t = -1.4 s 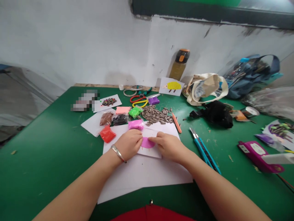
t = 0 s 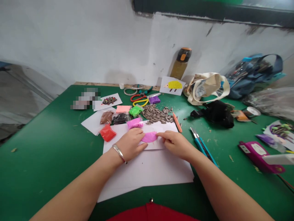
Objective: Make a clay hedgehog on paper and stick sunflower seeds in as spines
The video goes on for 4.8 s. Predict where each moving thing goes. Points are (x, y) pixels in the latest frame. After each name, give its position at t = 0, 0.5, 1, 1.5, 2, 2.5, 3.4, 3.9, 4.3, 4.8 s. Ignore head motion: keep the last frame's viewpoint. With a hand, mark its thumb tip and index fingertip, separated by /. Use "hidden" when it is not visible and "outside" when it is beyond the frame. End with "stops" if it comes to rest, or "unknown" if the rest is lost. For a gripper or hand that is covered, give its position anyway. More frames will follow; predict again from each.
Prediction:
small white card with hedgehog outline: (152, 142) (151, 142) (150, 143) (151, 143) (151, 143) (151, 143) (146, 143) stops
left hand: (147, 143)/(146, 140) (148, 144)/(147, 140) (148, 145)/(147, 139) (148, 145)/(147, 139) (148, 145)/(146, 139) (148, 145)/(146, 139) (142, 138)/(144, 136) (140, 135)/(143, 135) stops
right hand: (167, 141)/(155, 135) (164, 145)/(156, 143) (161, 151)/(153, 147) (163, 144)/(154, 138) (163, 143)/(154, 135) (160, 142)/(152, 136) (157, 144)/(145, 137) (157, 141)/(147, 134) (155, 143)/(146, 136) (160, 140)/(151, 135)

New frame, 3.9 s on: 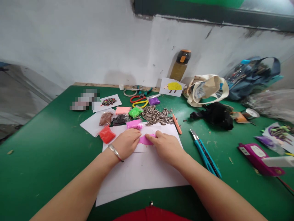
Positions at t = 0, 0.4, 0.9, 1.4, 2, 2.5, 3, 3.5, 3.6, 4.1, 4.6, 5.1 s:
right hand: (157, 143)/(147, 136) (155, 144)/(145, 137) (160, 142)/(150, 137) (168, 145)/(153, 140) (166, 147)/(152, 143) (168, 143)/(154, 137) (169, 144)/(155, 136) (165, 145)/(153, 139) (165, 146)/(153, 140) (165, 148)/(152, 144) (168, 145)/(156, 139) (164, 143)/(154, 138)

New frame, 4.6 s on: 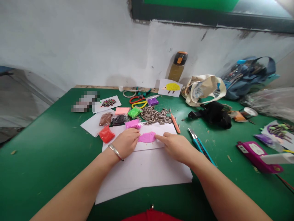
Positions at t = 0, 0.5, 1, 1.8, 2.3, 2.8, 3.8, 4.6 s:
left hand: (138, 137)/(142, 137) (138, 137)/(142, 140) (138, 137)/(141, 140) (139, 137)/(141, 140) (139, 137)/(141, 141) (138, 138)/(141, 140) (146, 148)/(145, 138) (146, 150)/(145, 138)
right hand: (167, 144)/(155, 138) (162, 142)/(152, 138) (159, 140)/(150, 135) (155, 140)/(146, 135) (155, 140)/(146, 134) (160, 139)/(150, 132) (153, 139)/(150, 137) (151, 140)/(148, 136)

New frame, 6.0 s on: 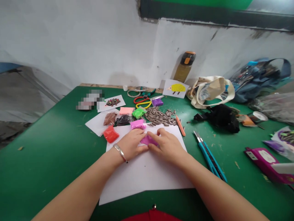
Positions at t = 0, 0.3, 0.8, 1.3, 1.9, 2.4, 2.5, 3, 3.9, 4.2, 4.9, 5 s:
left hand: (149, 148)/(148, 138) (150, 148)/(147, 139) (151, 151)/(151, 138) (151, 152)/(150, 138) (149, 148)/(150, 137) (147, 142)/(146, 140) stops
right hand: (150, 144)/(149, 134) (150, 147)/(148, 137) (152, 148)/(150, 137) (154, 146)/(152, 137) (158, 145)/(155, 137) (157, 144)/(156, 138) (157, 143)/(156, 137) (153, 143)/(157, 136) (149, 143)/(156, 136) (149, 141)/(156, 136) (153, 141)/(157, 136) (152, 140)/(157, 136)

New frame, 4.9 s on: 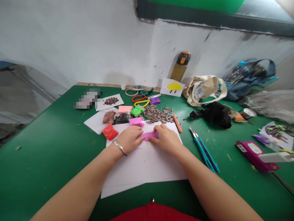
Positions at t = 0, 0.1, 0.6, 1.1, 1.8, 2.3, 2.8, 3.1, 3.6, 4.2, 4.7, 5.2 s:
right hand: (151, 137)/(155, 133) (151, 137)/(155, 133) (147, 137)/(155, 132) (146, 138)/(154, 132) (152, 139)/(156, 134) (151, 137)/(155, 135) (150, 138)/(156, 134) (151, 139)/(156, 134) (153, 138)/(156, 134) (159, 131)/(155, 129) (157, 138)/(146, 135) (157, 138)/(147, 135)

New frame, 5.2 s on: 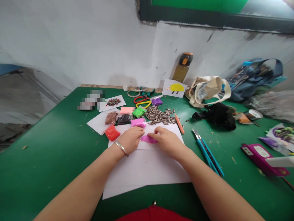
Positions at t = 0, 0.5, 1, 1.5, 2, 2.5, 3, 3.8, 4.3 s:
bag of pink clay: (138, 123) (138, 123) (138, 123) (138, 123) (139, 122) (144, 125) (145, 124) stops
left hand: (142, 135)/(146, 136) (138, 136)/(146, 139) (138, 139)/(147, 139) (140, 135)/(147, 133) (136, 125)/(139, 120) (141, 128)/(140, 122) (141, 128)/(140, 123) (125, 122)/(125, 117) (118, 119)/(114, 114)
right hand: (159, 139)/(149, 137) (164, 137)/(152, 132) (166, 137)/(155, 135) (165, 135)/(156, 133) (162, 132)/(162, 138) (162, 133)/(162, 139) (158, 136)/(155, 139) (162, 131)/(162, 139) (161, 133)/(161, 140)

